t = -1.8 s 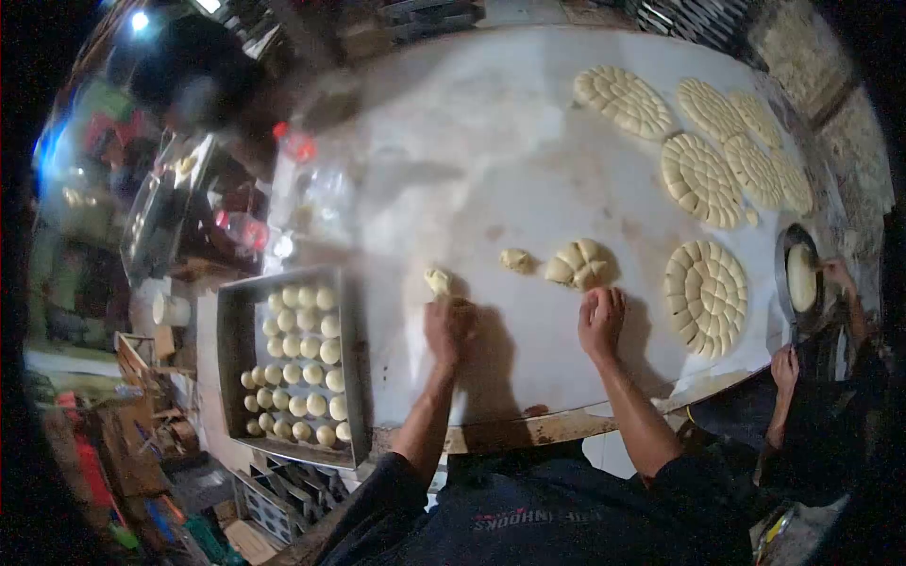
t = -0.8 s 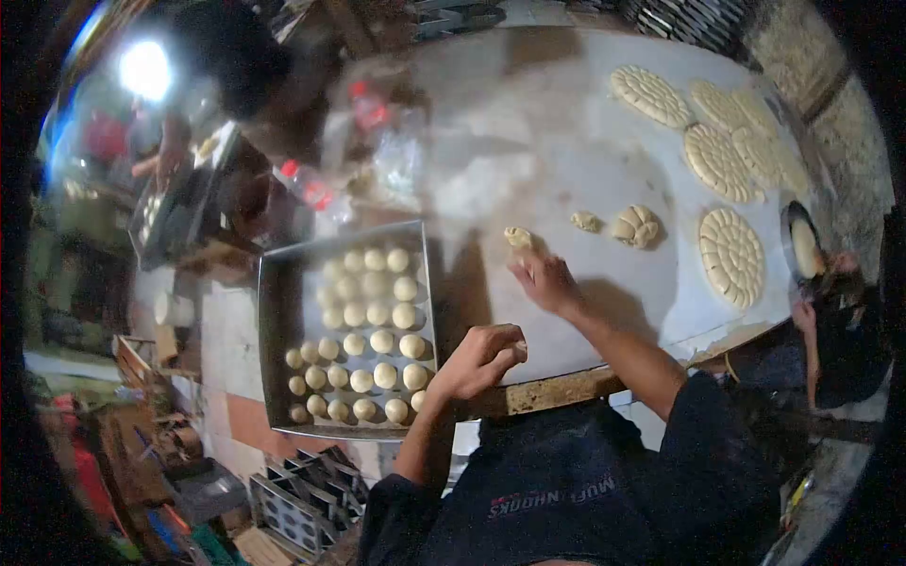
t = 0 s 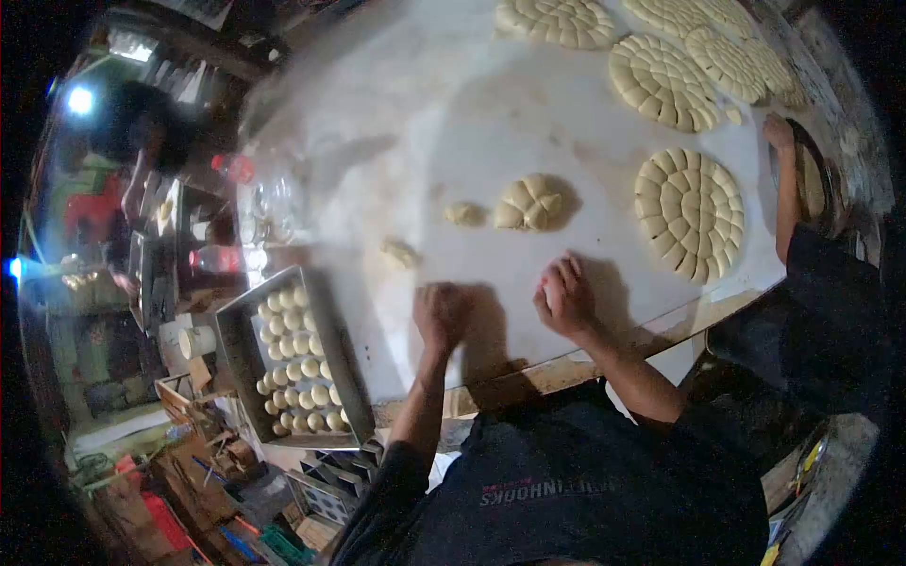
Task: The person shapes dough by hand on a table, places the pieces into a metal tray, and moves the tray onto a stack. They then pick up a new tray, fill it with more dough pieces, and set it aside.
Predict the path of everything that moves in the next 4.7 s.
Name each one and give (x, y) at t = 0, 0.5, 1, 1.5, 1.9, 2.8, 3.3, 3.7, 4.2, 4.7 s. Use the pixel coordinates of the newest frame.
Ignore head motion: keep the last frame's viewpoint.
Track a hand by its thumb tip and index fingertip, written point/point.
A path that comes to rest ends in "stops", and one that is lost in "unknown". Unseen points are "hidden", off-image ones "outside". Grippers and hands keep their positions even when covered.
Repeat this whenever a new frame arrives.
segmented dough clump: (529, 204) (529, 204) (529, 204) (529, 204) (529, 204) (465, 276) stops
dough ball: (442, 304) (452, 305) (257, 371) (239, 371) hidden hidden hidden hidden hidden hidden
dough ball: (558, 287) (548, 273) (318, 350) (290, 344) hidden hidden hidden hidden hidden hidden
dough ball: hidden hidden hidden hidden hidden hidden (392, 395) (405, 367) (414, 356) (391, 336)
dough ball: hidden hidden hidden hidden hidden hidden (437, 383) (605, 331) (606, 289) (600, 251)
left hand: (456, 301)/(448, 287) (469, 309)/(466, 296) (261, 364)/(250, 354) (254, 382)/(241, 372) (455, 245)/(455, 222) (440, 325)/(431, 322) (394, 393)/(387, 387) (427, 362)/(412, 349) (443, 345)/(440, 335) (416, 323)/(409, 319)
right hand: (550, 285)/(551, 277) (533, 267)/(534, 265) (318, 351)/(312, 336) (285, 344)/(283, 338) (538, 288)/(539, 281) (504, 296)/(486, 273) (430, 381)/(445, 365) (589, 320)/(601, 308) (588, 288)/(590, 279) (583, 244)/(584, 237)

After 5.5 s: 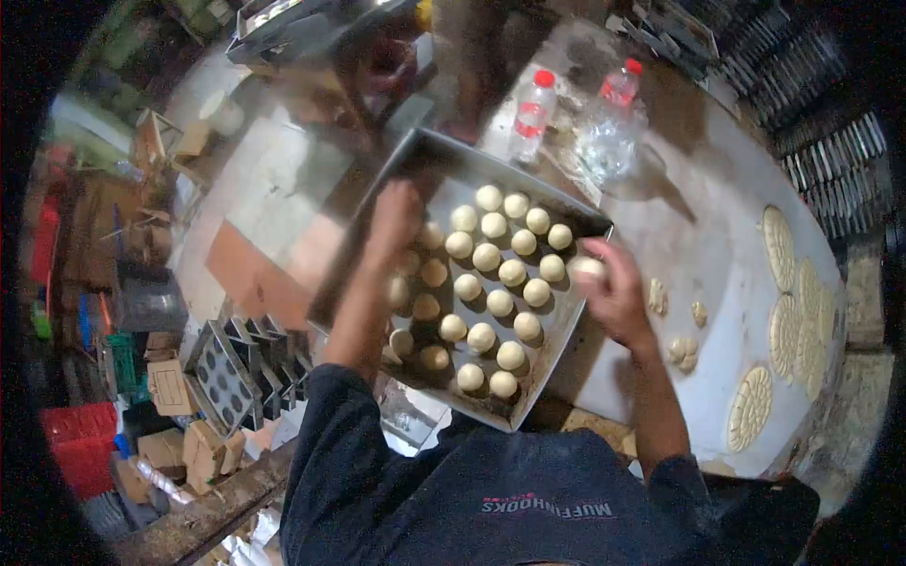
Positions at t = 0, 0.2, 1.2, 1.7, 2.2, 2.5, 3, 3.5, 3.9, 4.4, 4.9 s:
segmented dough clump: (684, 352) (684, 352) (691, 360) (680, 398) (732, 379) (680, 323) stops
dough ball: (586, 270) (435, 203) hidden hidden hidden hidden hidden hidden hidden (444, 206) hidden
dough ball: hidden hidden hidden (685, 429) (505, 468) (631, 426) (587, 370) (593, 367) (600, 377) (593, 402) (410, 174)
dough ball: hidden hidden hidden hidden hidden (638, 416) (692, 431) (700, 406) (690, 397) (689, 402) (479, 198)
left hand: (417, 202)/(414, 180) (396, 213)/(377, 180) (704, 368)/(710, 351) (701, 433)/(688, 424) (532, 472)/(524, 452) (641, 428)/(638, 413) (598, 382)/(608, 362) (605, 367)/(614, 359) (609, 372)/(616, 362) (603, 403)/(617, 386) (429, 181)/(415, 157)
right hand: (589, 276)/(594, 250) (441, 217)/(440, 200) (716, 395)/(718, 387) (703, 422)/(709, 403) (717, 410)/(734, 398) (653, 411)/(647, 393) (690, 417)/(695, 418) (696, 395)/(699, 392) (687, 387)/(691, 383) (684, 397)/(683, 395) (478, 207)/(486, 173)

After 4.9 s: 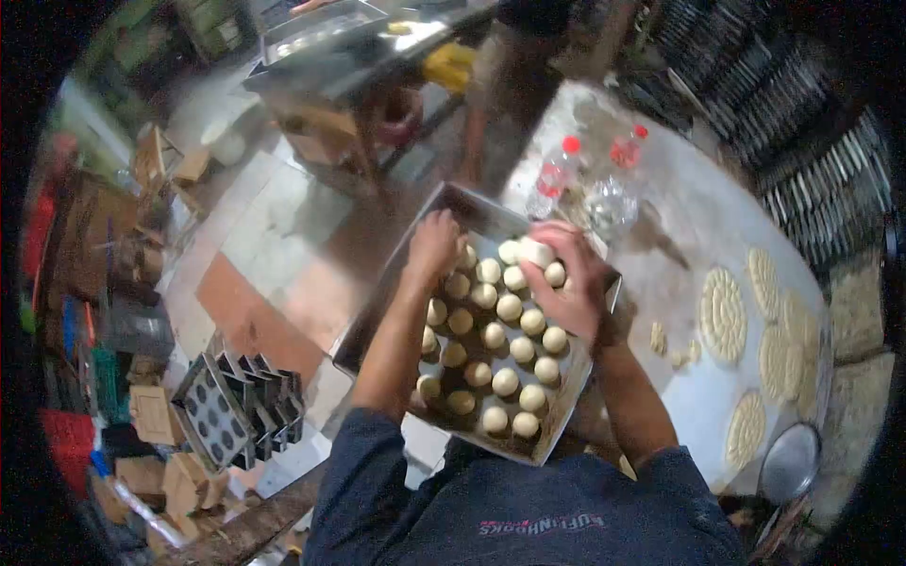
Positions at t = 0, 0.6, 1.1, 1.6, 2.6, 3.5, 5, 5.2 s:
ragged dough piece: (658, 337) (658, 337) (653, 345) (646, 355) (679, 342) (689, 444) (605, 398) (633, 360)
small dough piece: (695, 350) (695, 350) (695, 350) (695, 350) (689, 347) hidden (662, 405) (662, 405)
segmented dough clump: (678, 359) (678, 359) (677, 383) (685, 446) (690, 412) (721, 409) (698, 417) (705, 382)
dough ball: (534, 255) hidden hidden hidden hidden hidden hidden (477, 231)
left hand: (459, 234)/(447, 210) (663, 306)/(672, 273) (663, 360)/(669, 335) (658, 359)/(658, 351) (691, 353)/(692, 341) (705, 448)/(700, 442) (619, 397)/(624, 390) (644, 363)/(648, 353)
right hand: (530, 263)/(541, 233) (698, 373)/(700, 370) (684, 383)/(685, 380) (690, 441)/(693, 438) (693, 401)/(694, 400) (727, 401)/(731, 403) (699, 405)/(703, 403) (702, 377)/(705, 376)

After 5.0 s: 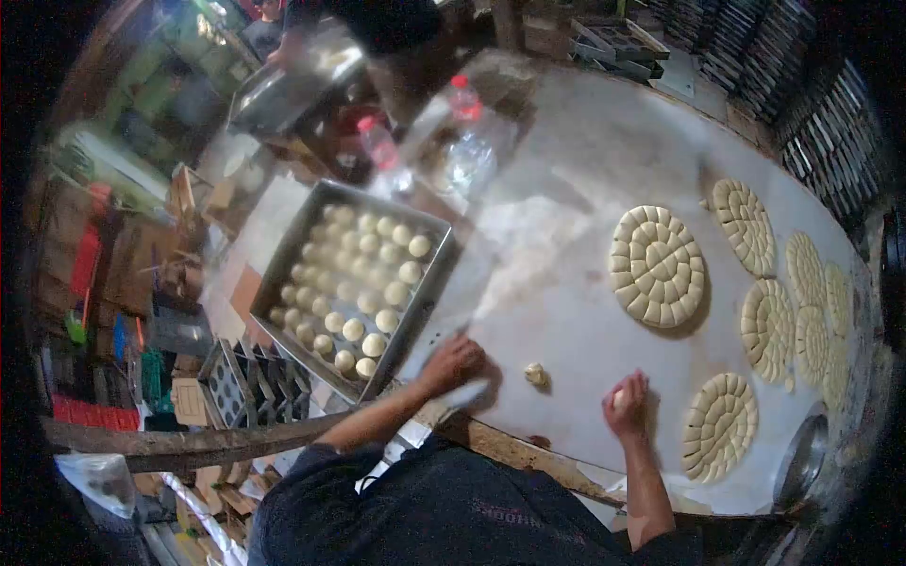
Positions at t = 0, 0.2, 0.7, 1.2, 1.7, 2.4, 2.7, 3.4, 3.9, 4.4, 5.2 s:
metal tray full of dough balls: (354, 287) (354, 287) (354, 287) (354, 287) (354, 287) (354, 287) (354, 287) (354, 287) (354, 287) (382, 298) (491, 248)
ragged dough piece: (464, 358) (510, 319) (474, 373) (312, 378) (344, 345) (454, 366) (393, 366) (402, 323) (395, 313) (395, 313) hidden
segmented dough clump: (621, 400) (626, 353) (532, 311) (345, 209) (380, 243) (635, 393) (644, 409) (460, 372) (388, 312) (415, 321) hidden
left hand: (481, 358)/(484, 351) (505, 320)/(509, 309) (358, 358)/(373, 326) (251, 335)/(252, 325) (283, 320)/(286, 307) (447, 374)/(457, 357) (371, 368)/(380, 350) (338, 317)/(333, 288) (270, 325)/(259, 309) (327, 360)/(329, 361) (317, 466)/(318, 460)
right hand: (616, 383)/(620, 381) (615, 344)/(620, 344) (512, 297)/(516, 294) (339, 212)/(341, 202) (370, 239)/(374, 229) (626, 382)/(632, 384) (638, 392)/(642, 393) (457, 367)/(466, 355) (383, 336)/(390, 327) (407, 337)/(413, 339) (253, 341)/(257, 338)

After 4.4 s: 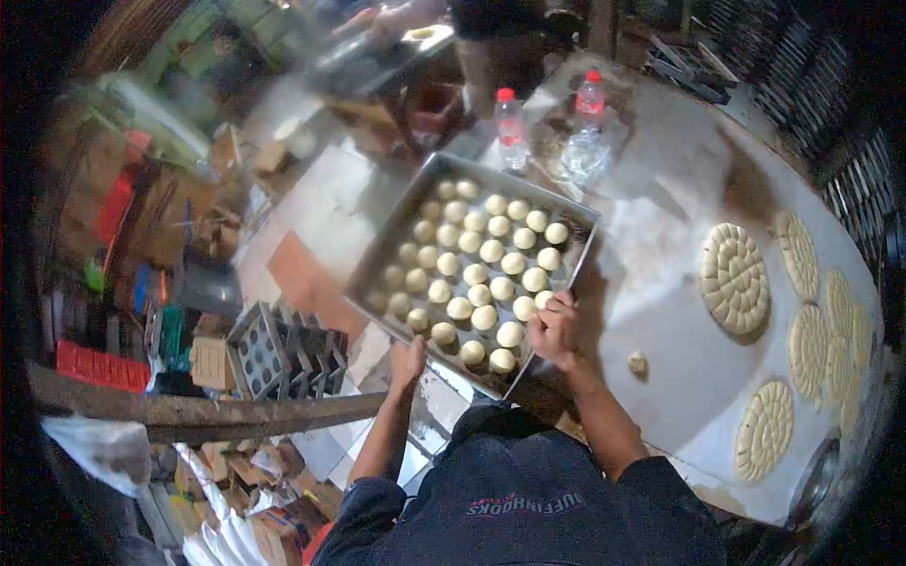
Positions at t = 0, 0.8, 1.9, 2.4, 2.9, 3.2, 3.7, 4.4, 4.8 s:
metal tray full of dough balls: (474, 276) (574, 242) (574, 242) (574, 242) (574, 242) hidden hidden hidden hidden
metal tray with dark round marks: (258, 354) (258, 354) (249, 350) (252, 314) (393, 314) (494, 289) (499, 285) (506, 269) (506, 269)
left hand: (420, 334)/(418, 336) (367, 448)/(365, 441) (319, 473)/(326, 479) (355, 490)/(357, 489) (386, 466)/(385, 461) (413, 435)/(411, 431) (463, 435)/(464, 426) (737, 399)/(741, 388) (791, 336)/(773, 332)
right hand: (532, 315)/(538, 318) (353, 303)/(359, 301) (270, 360)/(279, 357) (285, 341)/(296, 333) (514, 402)/(520, 404) (601, 362)/(607, 370) (620, 315)/(618, 316) (754, 472)/(751, 472) (751, 479)/(742, 481)

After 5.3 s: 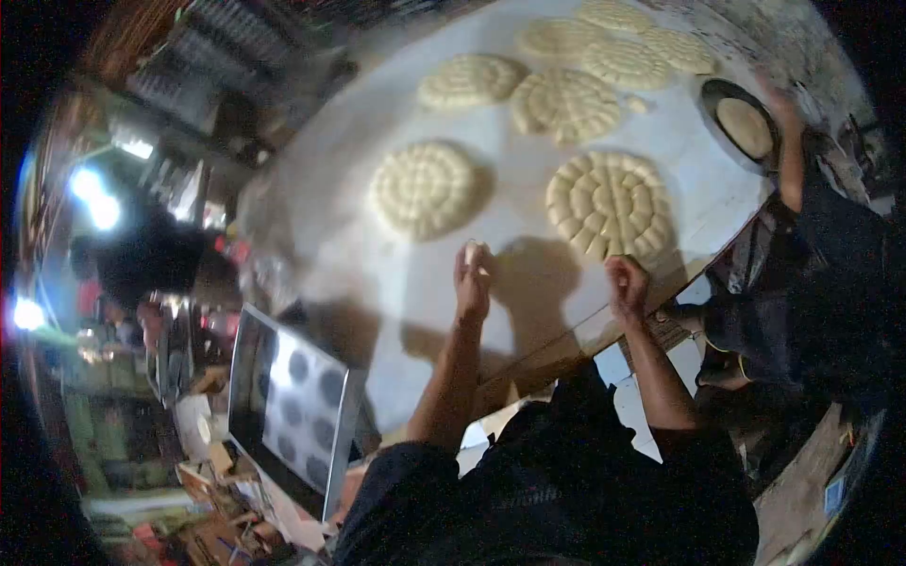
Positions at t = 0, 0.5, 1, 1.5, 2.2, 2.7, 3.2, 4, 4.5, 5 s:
dough ball: (474, 258) (403, 378) (428, 346) (443, 351) (389, 405) (339, 379) stops
dough ball: (623, 273) (550, 287) (542, 306) (534, 331) (504, 317) (408, 352) (377, 375) (336, 404) stops
dough piece: hidden hidden hidden hidden hidden hidden (519, 137) (477, 306) (405, 376) (409, 366)
dough piece: hidden hidden hidden hidden hidden hidden hidden (506, 301) (550, 317) (531, 288)
left hand: (478, 244)/(478, 237) (412, 366)/(397, 364) (443, 328)/(414, 321) (448, 341)/(437, 336) (385, 415)/(364, 394) (331, 390)/(296, 370) (527, 134)/(521, 138) (475, 299)/(471, 297) (419, 353)/(403, 346) (427, 357)/(420, 355)
right hand: (600, 263)/(598, 265) (539, 281)/(545, 272) (522, 296)/(524, 290) (512, 325)/(512, 314) (483, 312)/(486, 314) (367, 359)/(365, 352) (564, 294)/(570, 289) (504, 301)/(515, 291) (534, 310)/(543, 301) (516, 296)/(513, 287)

